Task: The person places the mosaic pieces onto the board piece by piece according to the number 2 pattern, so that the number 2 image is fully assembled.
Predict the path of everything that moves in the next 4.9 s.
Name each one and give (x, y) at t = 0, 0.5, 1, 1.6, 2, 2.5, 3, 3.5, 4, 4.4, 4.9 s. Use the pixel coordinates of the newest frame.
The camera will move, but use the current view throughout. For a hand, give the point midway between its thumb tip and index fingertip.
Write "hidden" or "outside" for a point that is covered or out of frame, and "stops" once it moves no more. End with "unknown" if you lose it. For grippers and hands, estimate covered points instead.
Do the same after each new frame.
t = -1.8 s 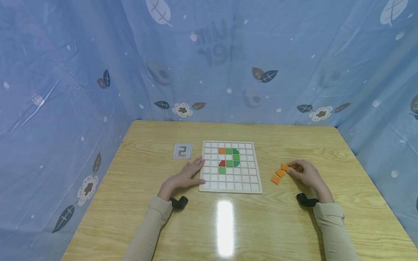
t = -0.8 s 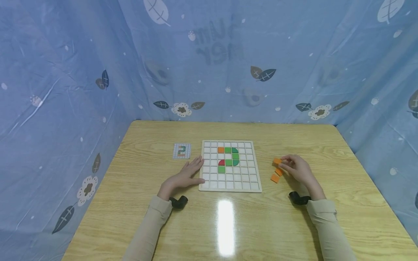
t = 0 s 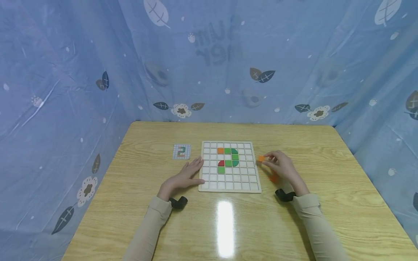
orange square mosaic tile: (261, 159) (251, 160) (243, 164) (236, 166) (232, 168) (226, 171) (223, 174) (222, 177) stops
right hand: (265, 160) (255, 162) (246, 165) (240, 168) (235, 170) (230, 172) (226, 176) (225, 179) (225, 180) (228, 179) (233, 177)

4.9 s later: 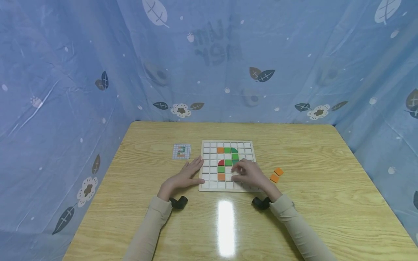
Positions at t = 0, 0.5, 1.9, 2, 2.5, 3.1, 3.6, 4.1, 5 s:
right hand: (233, 176) (241, 174) (265, 170) (266, 171) (275, 171) (282, 171) stops

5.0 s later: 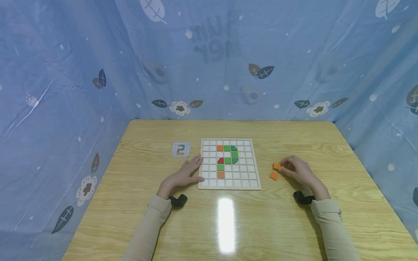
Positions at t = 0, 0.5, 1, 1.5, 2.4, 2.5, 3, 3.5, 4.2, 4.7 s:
orange square mosaic tile: (277, 166) (271, 163) (263, 163) (256, 163) (242, 167) (241, 167) (234, 171) (230, 174) stops
right hand: (282, 168) (276, 165) (268, 165) (260, 165) (247, 169) (245, 170) (238, 174) (233, 176) stops

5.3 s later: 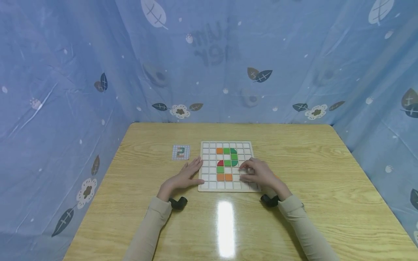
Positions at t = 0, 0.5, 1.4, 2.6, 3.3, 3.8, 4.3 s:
right hand: (242, 175) (249, 172) (262, 171) (275, 179) (278, 178) (277, 176) (274, 173)

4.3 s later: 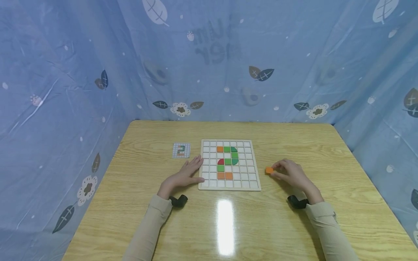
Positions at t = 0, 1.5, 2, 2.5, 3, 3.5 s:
orange square mosaic tile: (269, 170) (249, 170) (243, 171) (239, 174) stops
right hand: (274, 172) (253, 172) (247, 174) (242, 176) stops

